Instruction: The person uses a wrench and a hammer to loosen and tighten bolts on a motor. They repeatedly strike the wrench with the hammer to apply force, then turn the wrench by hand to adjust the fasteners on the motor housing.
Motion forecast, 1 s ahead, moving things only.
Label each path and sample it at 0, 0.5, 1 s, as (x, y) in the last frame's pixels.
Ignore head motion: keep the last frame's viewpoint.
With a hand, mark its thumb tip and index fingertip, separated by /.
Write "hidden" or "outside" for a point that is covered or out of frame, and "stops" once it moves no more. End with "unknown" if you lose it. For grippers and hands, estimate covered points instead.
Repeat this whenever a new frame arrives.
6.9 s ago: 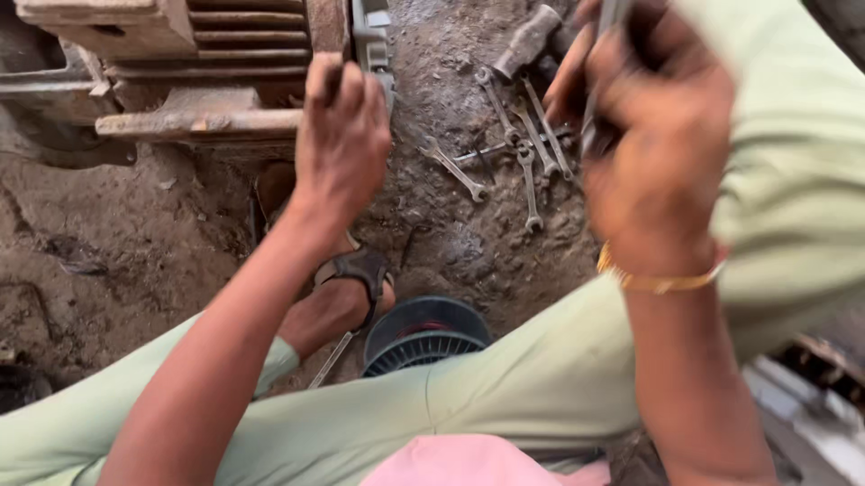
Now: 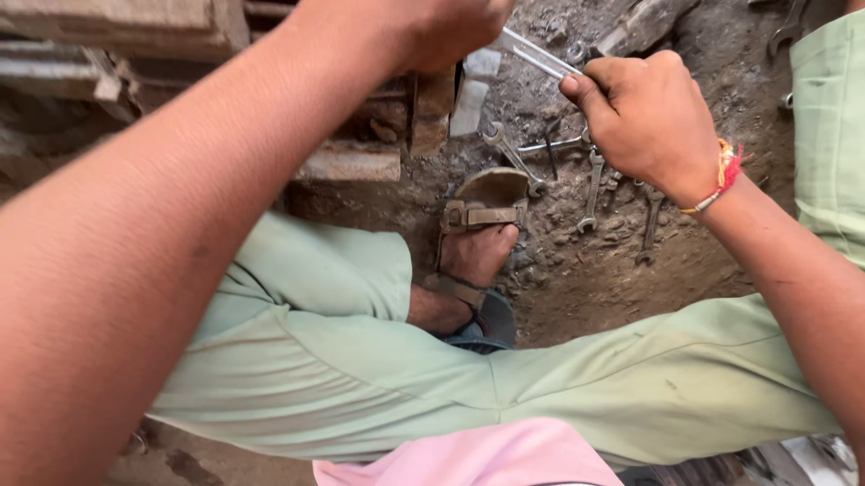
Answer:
large silver wrench: (547, 62) (570, 35) (557, 62)
right hand: (571, 86)/(589, 107) (593, 34)/(625, 41) (590, 82)/(599, 101)

